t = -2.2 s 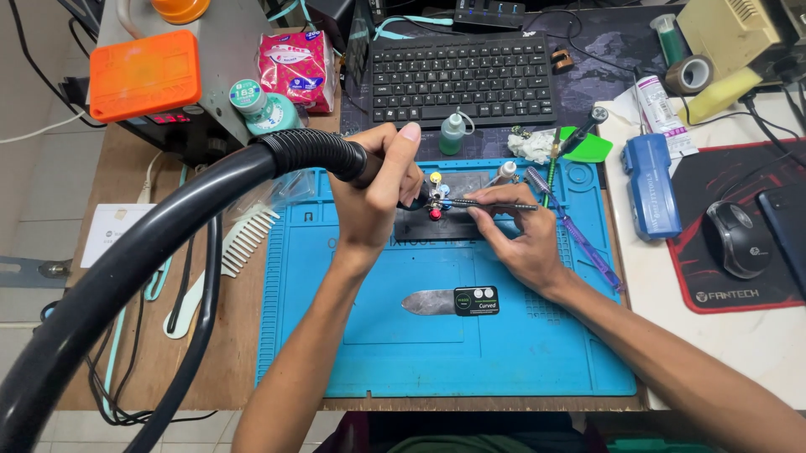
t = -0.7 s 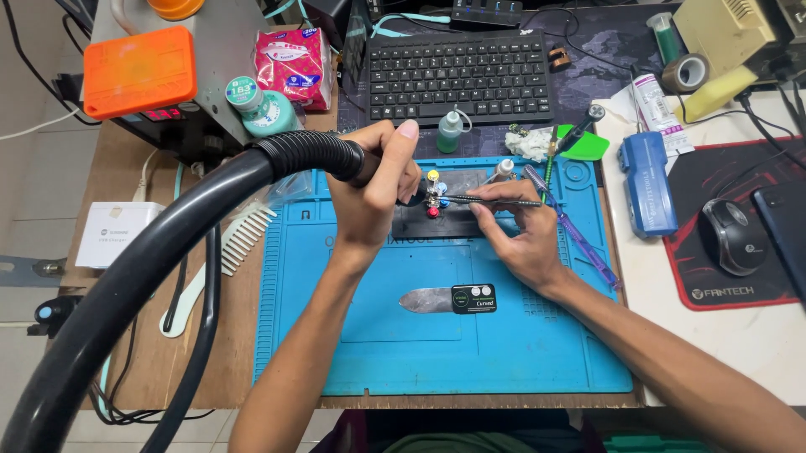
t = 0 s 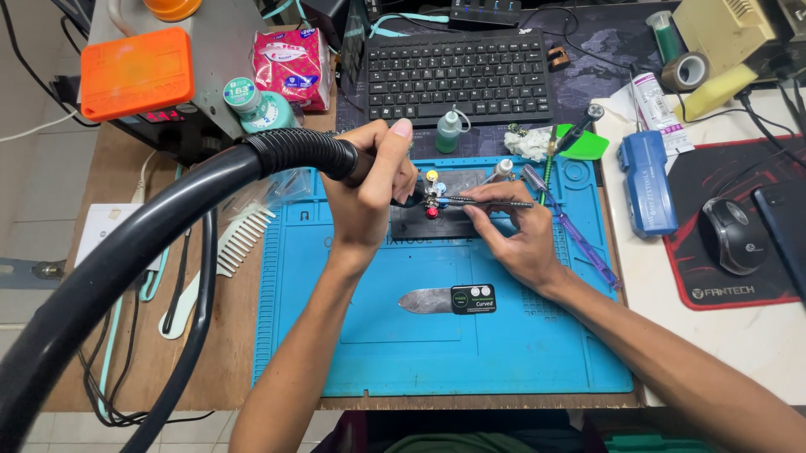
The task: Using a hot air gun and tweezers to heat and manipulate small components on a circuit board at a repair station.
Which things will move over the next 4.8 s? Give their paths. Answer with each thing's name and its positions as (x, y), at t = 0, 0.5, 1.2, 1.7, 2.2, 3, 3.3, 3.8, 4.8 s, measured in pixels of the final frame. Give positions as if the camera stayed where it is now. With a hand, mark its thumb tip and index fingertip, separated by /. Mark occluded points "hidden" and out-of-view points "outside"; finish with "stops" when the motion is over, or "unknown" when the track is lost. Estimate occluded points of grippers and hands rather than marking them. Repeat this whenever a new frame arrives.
hot air gun with black hose: (358, 165) (358, 169) (360, 169) (360, 167) (359, 169) (226, 150) (191, 149) (181, 151) (363, 155)
metal tweezers: (486, 203) (486, 203) (486, 203) (487, 202) (486, 202) (413, 170) (362, 163) (350, 160) (500, 201)
left hand: (408, 122)/(398, 186) (410, 123)/(400, 188) (412, 126)/(400, 190) (413, 125)/(400, 189) (411, 126)/(401, 190) (268, 99)/(269, 159) (229, 99)/(241, 159) (211, 97)/(226, 160) (424, 116)/(403, 181)
right hand: (467, 208)/(476, 197) (468, 209)/(475, 198) (467, 208)/(476, 198) (468, 207)/(476, 197) (467, 208)/(475, 196) (401, 179)/(404, 169) (348, 175)/(352, 166) (339, 172)/(342, 164) (481, 206)/(490, 195)

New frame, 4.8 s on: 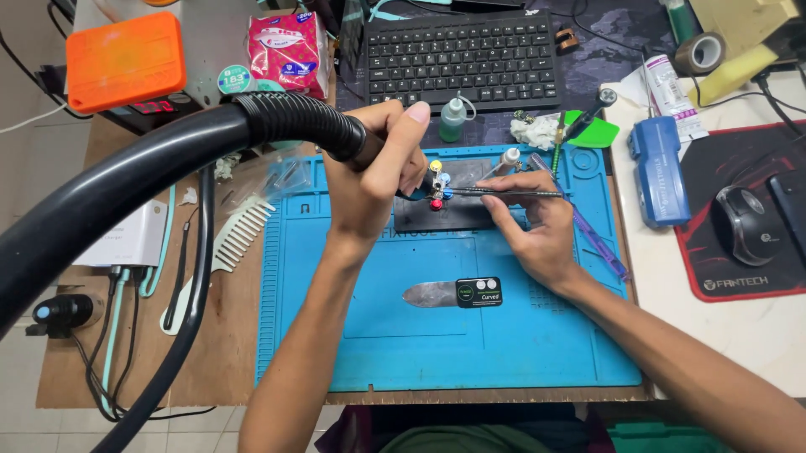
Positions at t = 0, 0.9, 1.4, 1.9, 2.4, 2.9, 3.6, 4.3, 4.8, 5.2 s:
hot air gun with black hose: (364, 147) (364, 150) (359, 151) (362, 156) (194, 140) (150, 153) (167, 155) (329, 145) (367, 144) (386, 135)
metal tweezers: (506, 193) (492, 193) (493, 193) (493, 193) (440, 178) (344, 156) (376, 148) (504, 184) stops
left hand: (427, 106)/(406, 175) (420, 107)/(403, 174) (417, 110)/(403, 178) (421, 110)/(405, 181) (246, 87)/(247, 150) (193, 97)/(204, 159) (211, 98)/(225, 160) (381, 100)/(373, 171) (427, 104)/(406, 172) (443, 94)/(424, 163)
right hand: (486, 197)/(496, 186) (474, 199)/(480, 188) (473, 200)/(479, 188) (474, 199)/(479, 186) (425, 188)/(427, 177) (332, 168)/(339, 162) (363, 160)/(366, 151) (493, 189)/(501, 180) stops

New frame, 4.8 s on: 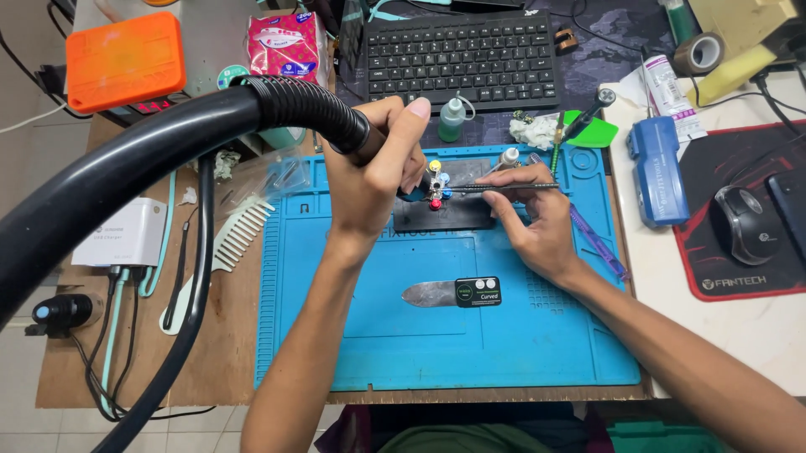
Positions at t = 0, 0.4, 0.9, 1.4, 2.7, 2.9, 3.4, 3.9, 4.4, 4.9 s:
hot air gun with black hose: (368, 142) (387, 133) (383, 141) (385, 144) (390, 145) (393, 144) (389, 146) (381, 146) stops
left hand: (427, 103)/(406, 170) (444, 93)/(424, 161) (441, 101)/(424, 169) (440, 104)/(424, 170) (446, 107)/(428, 172) (449, 105)/(430, 169) (450, 107)/(429, 174) (439, 106)/(420, 172) (432, 103)/(415, 172) (436, 101)/(423, 169)

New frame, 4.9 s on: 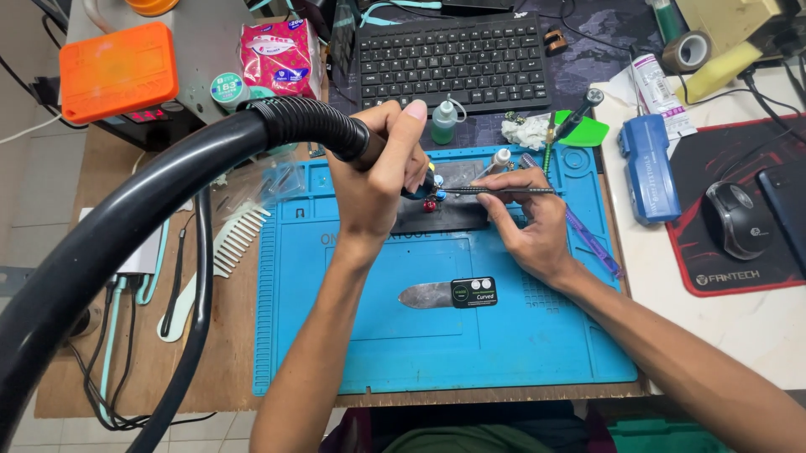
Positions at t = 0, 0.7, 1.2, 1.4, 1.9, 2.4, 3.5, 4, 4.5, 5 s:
hot air gun with black hose: (368, 148) (357, 144) (361, 148) (356, 149) (358, 148) (355, 145) (366, 152) (354, 158) (372, 162) (435, 162)
metal tweezers: (499, 190) (499, 189) (499, 190) (500, 189) (500, 189) (499, 187) (513, 187) (515, 205) (503, 207) (503, 207)
small white needle-tip bottle: (500, 160) (500, 160) (500, 160) (500, 160) (500, 160) (500, 160) (500, 160) (502, 158) (525, 174) (525, 174)
left hand: (421, 104)/(411, 171) (408, 100)/(399, 168) (416, 104)/(406, 170) (409, 102)/(399, 169) (414, 104)/(403, 170) (411, 103)/(399, 171) (416, 106)/(404, 172) (411, 106)/(400, 176) (434, 112)/(416, 184) (500, 126)/(466, 186)
right hand: (485, 194)/(488, 184) (484, 195)/(487, 184) (486, 194)/(489, 184) (485, 193)/(491, 184) (487, 192)/(492, 183) (486, 192)/(491, 183) (505, 187)/(496, 182) (523, 210)/(500, 197) (534, 226)/(499, 207) (700, 218)/(723, 185)

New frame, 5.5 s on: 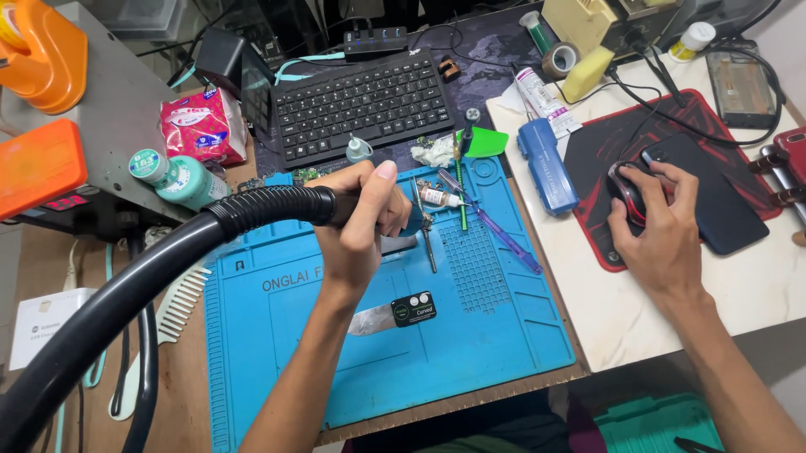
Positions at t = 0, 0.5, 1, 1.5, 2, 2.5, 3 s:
hot air gun with black hose: (343, 209) (343, 209) (344, 209) (347, 208) (338, 209) (290, 209) (273, 212)
black computer mouse: (631, 195) (630, 192) (631, 192) (629, 191) (624, 196) (616, 199) (581, 213)
left hand: (393, 167)/(377, 225) (393, 168)/(380, 224) (396, 168)/(380, 224) (397, 168)/(382, 224) (388, 167)/(373, 225) (336, 164)/(330, 223) (317, 162)/(320, 229)
right hand: (620, 205)/(624, 172) (616, 202)/(621, 171) (620, 203)/(622, 169) (618, 202)/(621, 170) (616, 207)/(631, 167) (615, 194)/(641, 158) (453, 241)/(434, 236)

